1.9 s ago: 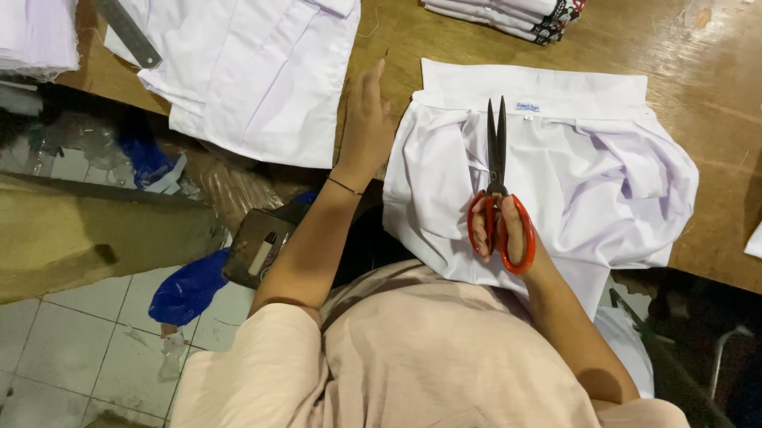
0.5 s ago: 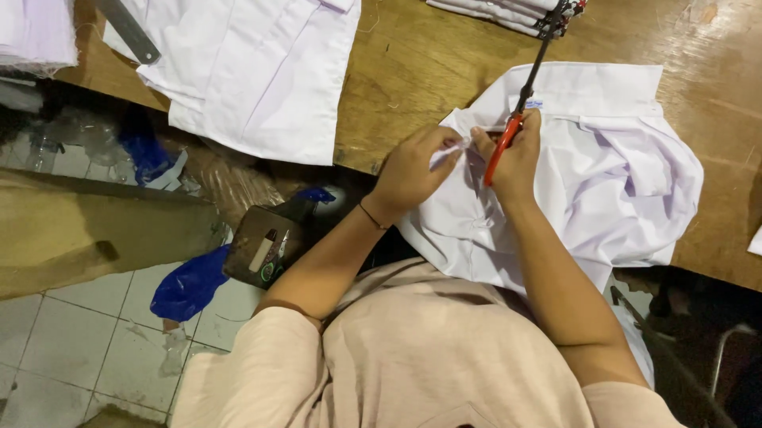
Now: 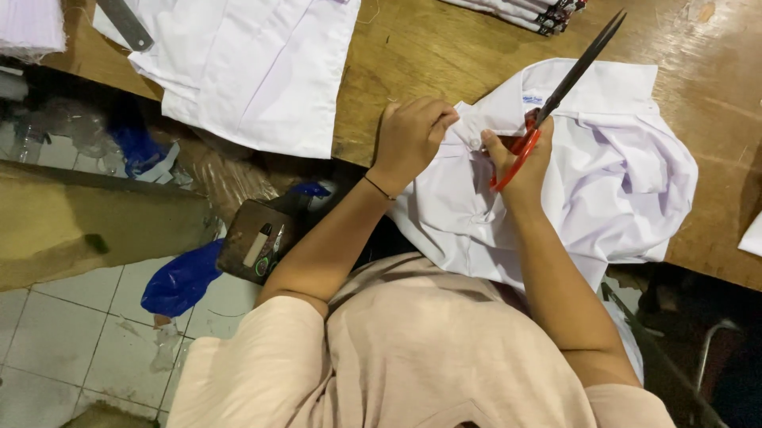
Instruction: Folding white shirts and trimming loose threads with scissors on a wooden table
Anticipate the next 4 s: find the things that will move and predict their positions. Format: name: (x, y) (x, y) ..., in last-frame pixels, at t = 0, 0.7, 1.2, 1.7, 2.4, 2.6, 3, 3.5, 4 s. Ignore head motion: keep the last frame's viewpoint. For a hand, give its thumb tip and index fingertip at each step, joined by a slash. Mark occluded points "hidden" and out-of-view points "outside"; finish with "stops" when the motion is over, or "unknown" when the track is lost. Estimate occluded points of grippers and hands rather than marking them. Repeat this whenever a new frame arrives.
red-handled scissors: (539, 117) (537, 112) (612, 81) (675, 62) (684, 65) stops
white shirt with crest and flag patch: (557, 178) (564, 178) (563, 186) (586, 172) (615, 179) (584, 179) (577, 188) (591, 193) (598, 206)
left hand: (461, 117)/(456, 117) (489, 153)/(492, 107) (459, 104)/(455, 76) (460, 104)/(451, 76) (470, 92)/(455, 73) (460, 89)/(447, 68) (560, 143)/(577, 119) (654, 143)/(653, 92) (669, 114)/(678, 98)
right hand: (494, 132)/(526, 120) (487, 130)/(524, 128) (599, 109)/(632, 94) (684, 84)/(706, 61) (714, 92)/(726, 73) (683, 126)/(691, 119) (669, 143)/(676, 137) (712, 156)/(720, 146) (732, 186)/outside

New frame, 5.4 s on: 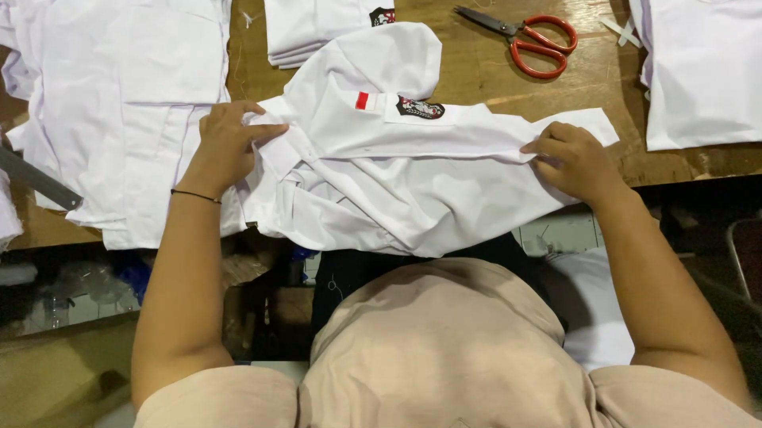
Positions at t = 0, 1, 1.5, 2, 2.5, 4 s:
white shirt with crest and flag patch: (411, 160) (415, 168) (409, 168) (418, 159) (404, 183) (425, 160)
left hand: (247, 144)/(279, 132) (411, 147)/(412, 150) (398, 179)/(412, 179) (358, 162)/(364, 163) (331, 188)/(331, 188) (304, 9)/(278, 49)
right hand: (531, 161)/(529, 152) (463, 143)/(468, 142) (559, 106)/(570, 83) (592, 144)/(604, 152) (535, 267)/(540, 261) (618, 174)/(634, 165)

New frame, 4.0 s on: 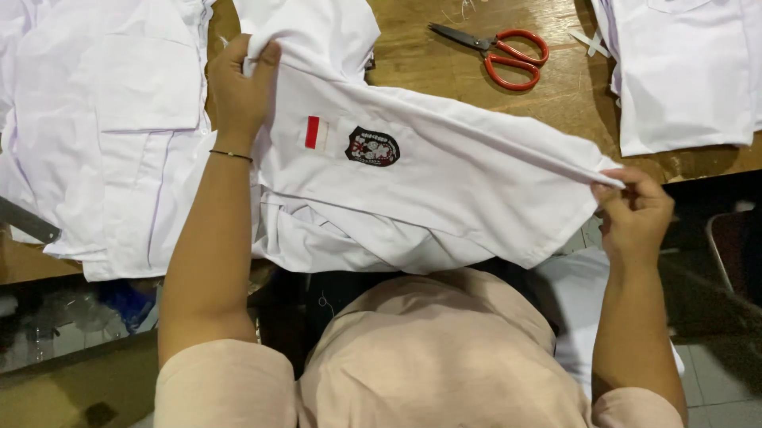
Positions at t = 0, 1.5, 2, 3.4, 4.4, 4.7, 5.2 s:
left hand: (277, 38)/(253, 77) (260, 146)/(254, 141) (258, 143)/(217, 171) (303, 87)/(304, 97) (243, 124)/(239, 135) (236, 119)/(232, 127) (308, 224)/(306, 182)
right hand: (594, 182)/(608, 174) (556, 110)/(563, 82) (581, 87)/(587, 55) (565, 108)/(571, 110) (553, 115)/(565, 121) (562, 110)/(574, 115) (562, 130)/(572, 129)

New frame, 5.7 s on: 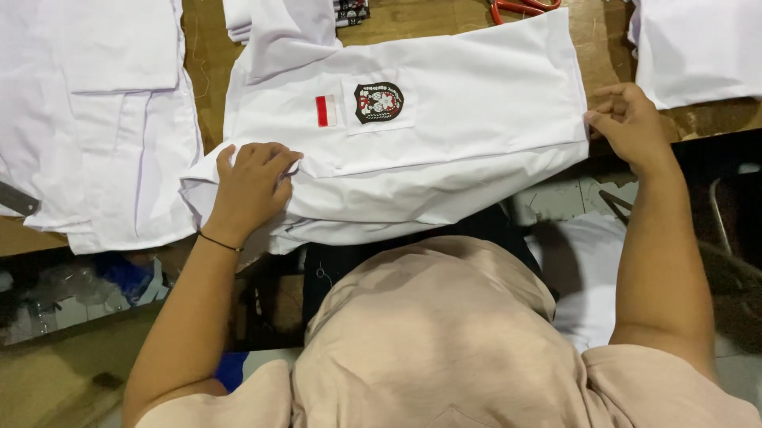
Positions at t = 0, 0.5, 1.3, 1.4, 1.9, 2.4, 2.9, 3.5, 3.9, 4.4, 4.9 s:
white shirt with crest and flag patch: (399, 143) (394, 142) (392, 144) (392, 144) (392, 144) (392, 144) (392, 144) (406, 127) (411, 120) stops
left hand: (283, 180)/(298, 159) (305, 181)/(318, 160) (415, 146)/(411, 119) (415, 146)/(412, 116) (427, 135)/(422, 108) (424, 126)/(420, 102) (422, 124)/(418, 100) (418, 124)/(416, 99) stops
right hand: (589, 114)/(595, 95) (573, 122)/(574, 117) (494, 91)/(505, 49) (488, 81)/(498, 43) (587, 31)/outside (542, 53)/(555, 10) (540, 2)/outside outside outside outside/(553, 10) (553, 16)/(540, 22)

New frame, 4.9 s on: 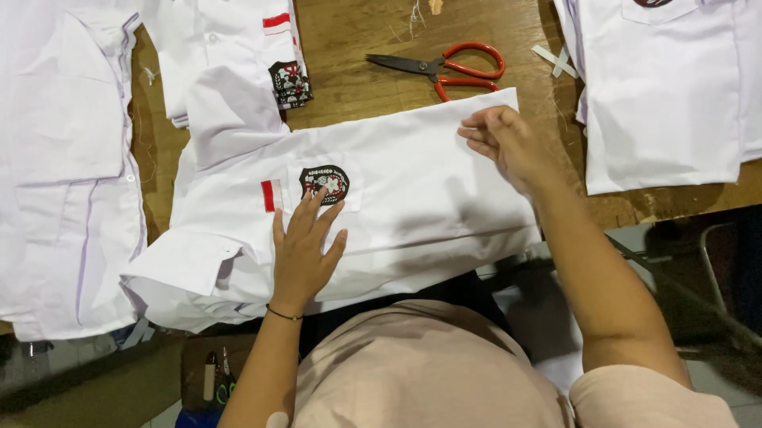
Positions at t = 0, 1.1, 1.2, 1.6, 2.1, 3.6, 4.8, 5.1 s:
white shirt with crest and flag patch: (348, 219) (349, 222) (350, 222) (349, 223) (349, 224) (346, 224) (333, 225) (324, 237)
left hand: (344, 231)/(343, 204) (457, 136)/(467, 119) (454, 137)/(465, 119) (451, 137)/(460, 129) (464, 141)/(460, 133) (458, 152)/(446, 165) (360, 192)/(353, 159) (212, 232)/(180, 203)
right hand: (489, 114)/(478, 117) (484, 139)/(489, 126) (479, 135)/(485, 125) (483, 130)/(488, 130) (501, 120)/(506, 126) (485, 132)/(482, 112) (496, 142)/(485, 131) (456, 131)/(456, 122)

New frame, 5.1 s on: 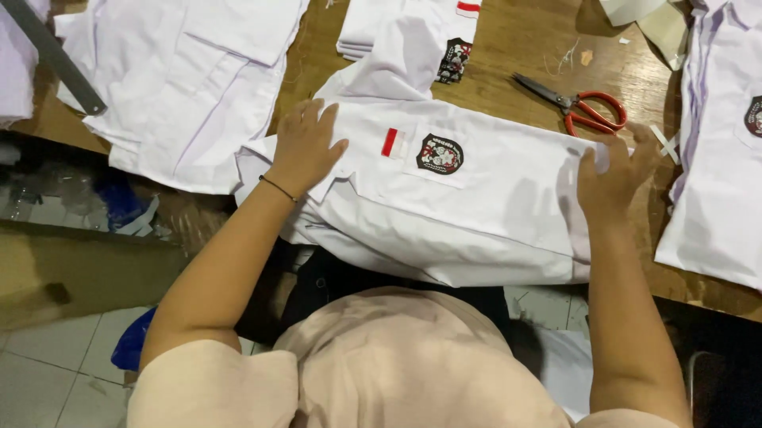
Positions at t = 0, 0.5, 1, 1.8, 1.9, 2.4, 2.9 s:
white shirt with crest and flag patch: (435, 190) (422, 187) (415, 177) (413, 170) stops
left hand: (344, 142)/(333, 106) (347, 95)/(339, 58) (360, 63)/(352, 51) (346, 63)/(345, 45) (344, 60)/(344, 45) (339, 50)/(344, 43) (343, 54)/(344, 45)
right hand: (593, 150)/(601, 142) (422, 54)/(429, 28) (420, 38)/(433, 42) (449, 37)/(448, 46) (411, 20)/(452, 24) (398, 5)/outside outside

